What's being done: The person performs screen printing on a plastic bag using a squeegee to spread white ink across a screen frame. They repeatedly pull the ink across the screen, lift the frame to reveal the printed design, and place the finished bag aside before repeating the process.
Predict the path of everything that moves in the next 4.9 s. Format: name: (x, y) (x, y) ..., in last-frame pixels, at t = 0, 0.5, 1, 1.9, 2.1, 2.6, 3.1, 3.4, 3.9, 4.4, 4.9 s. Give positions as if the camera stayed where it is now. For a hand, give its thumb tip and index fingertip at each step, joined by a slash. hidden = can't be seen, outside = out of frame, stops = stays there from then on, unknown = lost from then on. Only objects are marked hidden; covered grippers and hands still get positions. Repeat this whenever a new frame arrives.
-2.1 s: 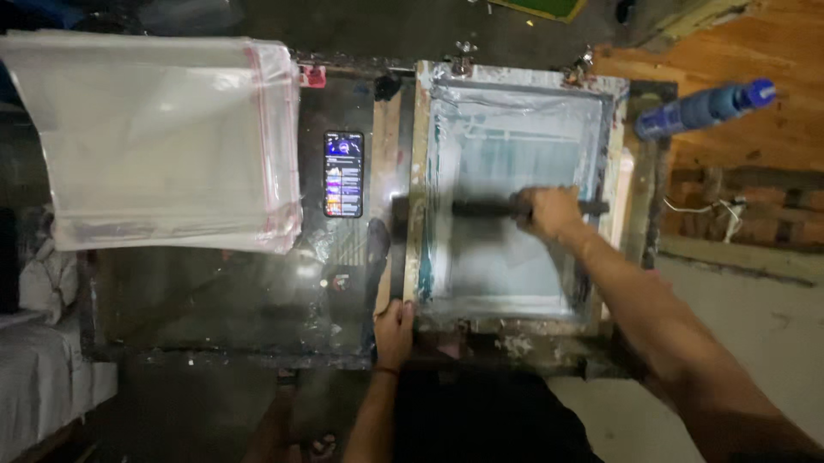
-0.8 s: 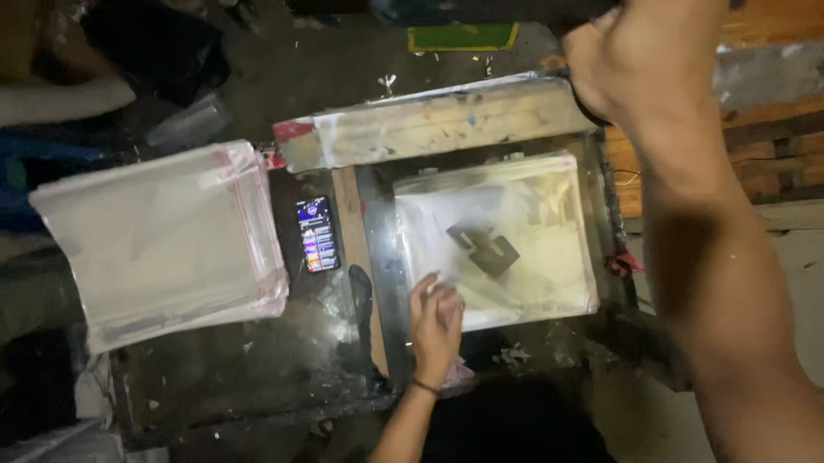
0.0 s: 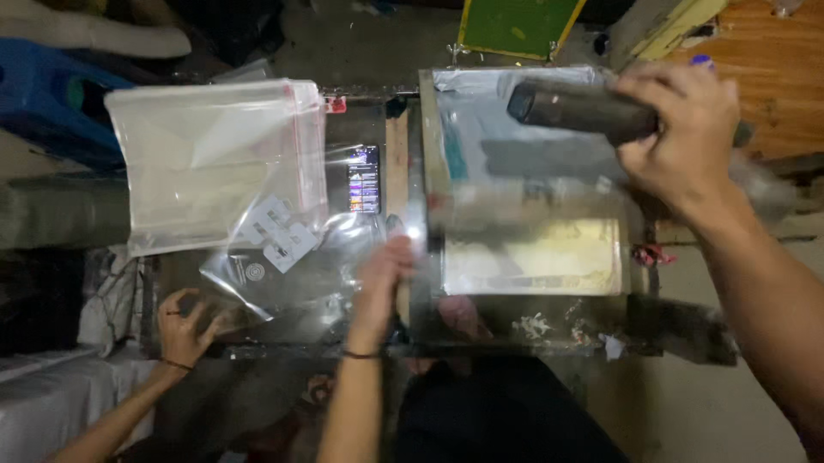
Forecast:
dark squeegee: (612, 113) (526, 132) (529, 283) (532, 241) (569, 225) outside outside (620, 86) (538, 138) (524, 249) (520, 218)
hinged wooden screen frame: (560, 148) (511, 198) (506, 197) (518, 196) (546, 174) (618, 38) (605, 73) (584, 137) (514, 189) (510, 188) (505, 186)
clear plastic bag with printed logo: (530, 257) (530, 257) (530, 257) (530, 257) (530, 257) (542, 201) (394, 225) (298, 227) (322, 212) stops
left hand: (382, 262)/(395, 254) (425, 291)/(429, 306) (423, 295)/(425, 306) (408, 291)/(429, 288) (436, 278)/(432, 258) (478, 259)/(479, 255) (313, 272)/(315, 262) (257, 286)/(241, 281) (424, 272)/(429, 292) (425, 277)/(429, 283) (423, 274)/(419, 292)
right hand: (631, 132)/(619, 91) (519, 152)/(515, 147) (525, 297)/(517, 282) (540, 254)/(522, 231) (569, 222)/(574, 197) outside (672, 5)/outside (635, 121)/(624, 61) (530, 149)/(525, 143) (524, 253)/(515, 244) (521, 224)/(518, 227)

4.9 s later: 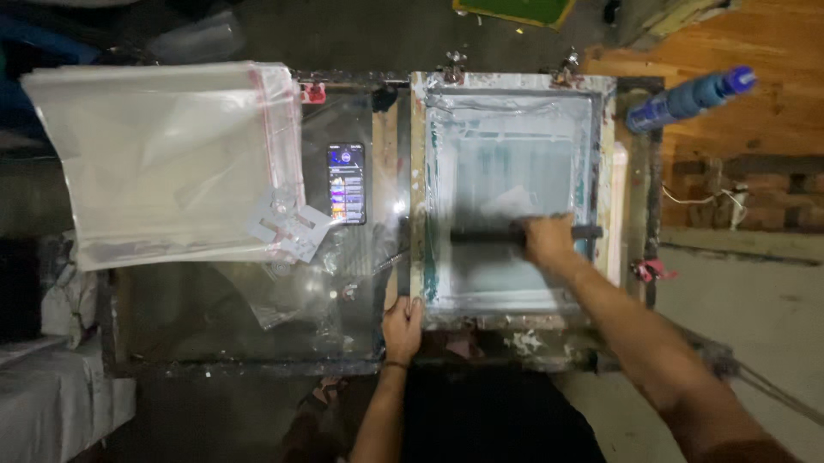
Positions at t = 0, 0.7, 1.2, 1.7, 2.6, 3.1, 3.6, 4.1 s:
dark squeegee: (525, 234) (566, 286) (735, 90) (665, 107) (564, 132) (594, 159) (648, 124) (537, 108)
hinged wooden screen frame: (512, 203) (540, 216) (641, 161) (601, 132) (529, 81) (556, 78) (549, 201) (511, 200)
clear plastic bag with printed logo: hidden hidden (549, 271) (568, 208) outside outside hidden hidden
left hand: (419, 299)/(415, 318) (416, 310)/(416, 289) (466, 283)/(463, 284) (442, 284)/(444, 271) outside outside/(51, 342) (425, 308)/(416, 283) (413, 304)/(416, 321)
right hand: (527, 242)/(523, 244) (564, 302)/(559, 271) (781, 118)/(774, 36) unknown

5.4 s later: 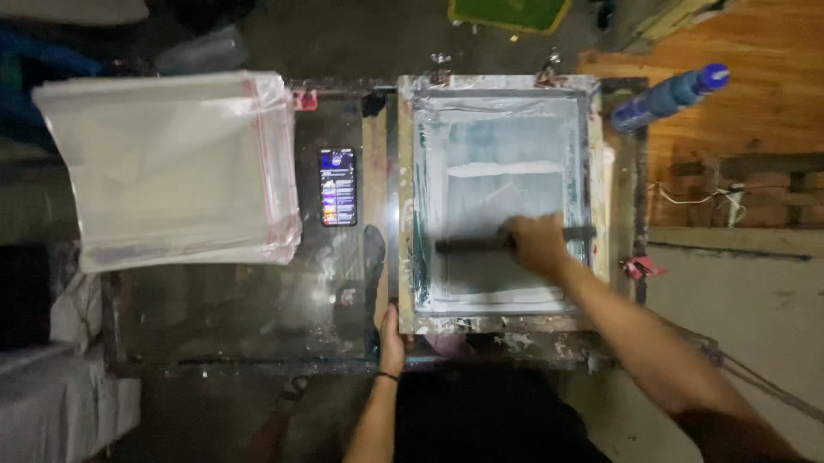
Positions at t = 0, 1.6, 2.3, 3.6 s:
dark squeegee: (515, 239) hidden (522, 139) (513, 228)
clear plastic bag with printed logo: hidden (229, 262) (229, 244) (229, 244)
left hand: (395, 308)/(410, 314) (195, 353)/(188, 341) (407, 302)/(413, 312) (398, 307)/(405, 323)

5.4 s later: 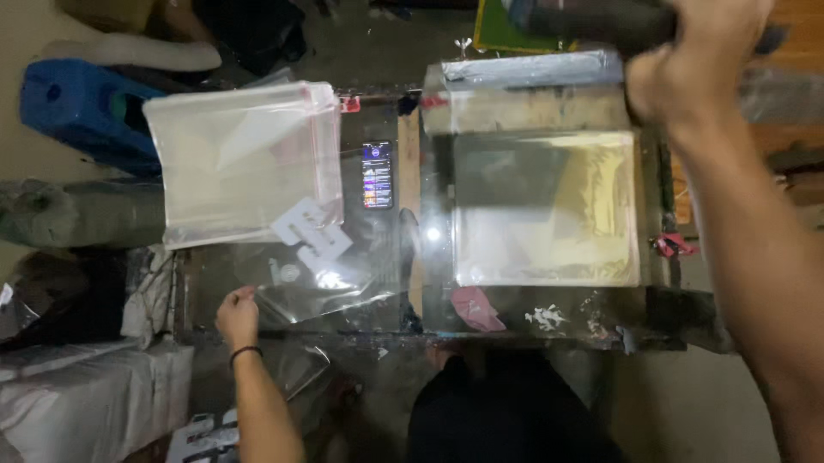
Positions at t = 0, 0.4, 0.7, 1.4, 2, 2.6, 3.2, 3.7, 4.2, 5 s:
dark squeegee: hidden (587, 123) (541, 125) (538, 262) (537, 214) (618, 71) (619, 66) (619, 62) (598, 154) (500, 126)
hinged wooden screen frame: hidden (534, 177) (523, 186) (517, 180) (524, 189) (580, 100) (552, 49) (570, 119) (521, 186) (515, 193)
clear plastic bag with printed logo: (315, 244) (295, 228) (295, 228) hidden hidden hidden hidden hidden hidden hidden
clear plastic bag with printed logo: (546, 208) hidden hidden hidden hidden (535, 238) (428, 229) (310, 265) stops
left hand: (250, 307)/(252, 294) (432, 271)/(436, 272) (438, 282)/(441, 296) (437, 284)/(438, 297) (431, 284)/(433, 283) (475, 268)/(471, 259) (356, 262)/(364, 257) (258, 316)/(242, 316) (435, 279)/(446, 288) (430, 288)/(440, 298)

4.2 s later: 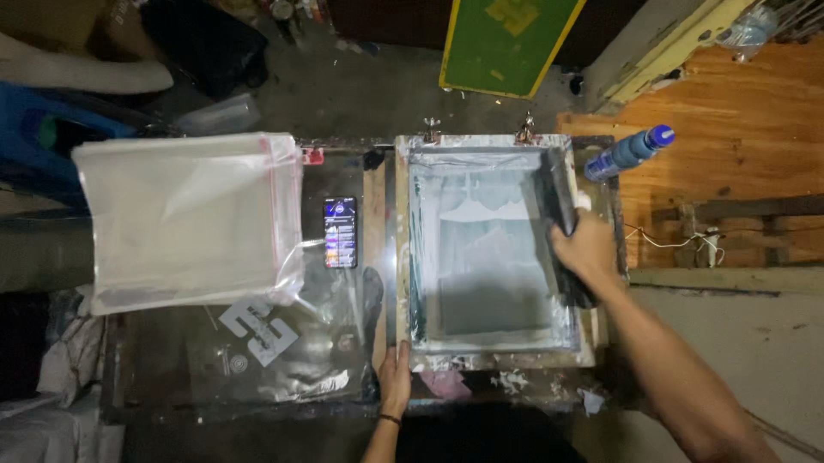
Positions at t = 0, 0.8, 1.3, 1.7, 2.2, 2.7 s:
dark squeegee: (566, 229) (471, 187) (468, 185) (467, 175) (490, 164) (462, 179)
left hand: (404, 349)/(415, 356) (399, 354)/(408, 362) (402, 354)/(403, 373) (404, 355)/(407, 370) (403, 356)/(406, 374) (403, 356)/(411, 366)
right hand: (556, 231)/(573, 230) (478, 208)/(481, 199) (465, 197)/(466, 186) (463, 181)/(453, 167) (482, 178)/(471, 163) (465, 193)/(449, 192)

